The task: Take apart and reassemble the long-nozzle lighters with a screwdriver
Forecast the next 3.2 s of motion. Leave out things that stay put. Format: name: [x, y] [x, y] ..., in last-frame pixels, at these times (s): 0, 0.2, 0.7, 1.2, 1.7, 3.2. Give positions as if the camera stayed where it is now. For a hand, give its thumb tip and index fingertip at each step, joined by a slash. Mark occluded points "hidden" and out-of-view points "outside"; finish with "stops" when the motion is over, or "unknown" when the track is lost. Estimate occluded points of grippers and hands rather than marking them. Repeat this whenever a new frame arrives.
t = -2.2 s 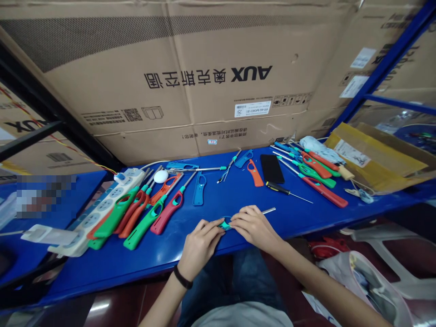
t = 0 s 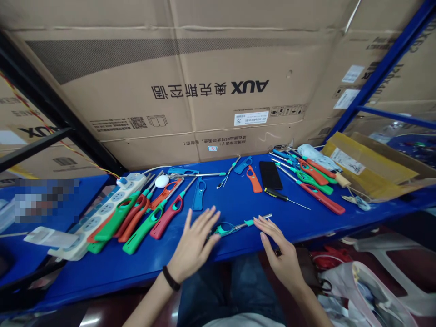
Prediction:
blue lighter casing half: [200, 195] [200, 195] [205, 220] [217, 262] [211, 237] [211, 232]
left hand: [217, 233]/[222, 214] [206, 205]/[199, 199] [190, 229]/[188, 230] [204, 254]/[205, 260] [204, 249]/[206, 233] [205, 241]/[207, 224]
right hand: [262, 236]/[254, 223] [270, 241]/[261, 228] [251, 246]/[244, 229] [239, 270]/[234, 262] [232, 238]/[228, 234] [228, 234]/[225, 232]

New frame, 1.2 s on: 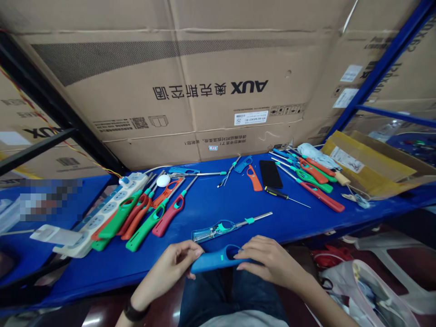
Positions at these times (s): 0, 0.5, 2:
blue lighter casing half: [218, 259] [211, 235] [212, 230]
left hand: [205, 251]/[206, 258] [205, 247]/[207, 231] [206, 239]/[207, 223]
right hand: [239, 266]/[235, 259] [232, 236]/[228, 232] [228, 232]/[225, 230]

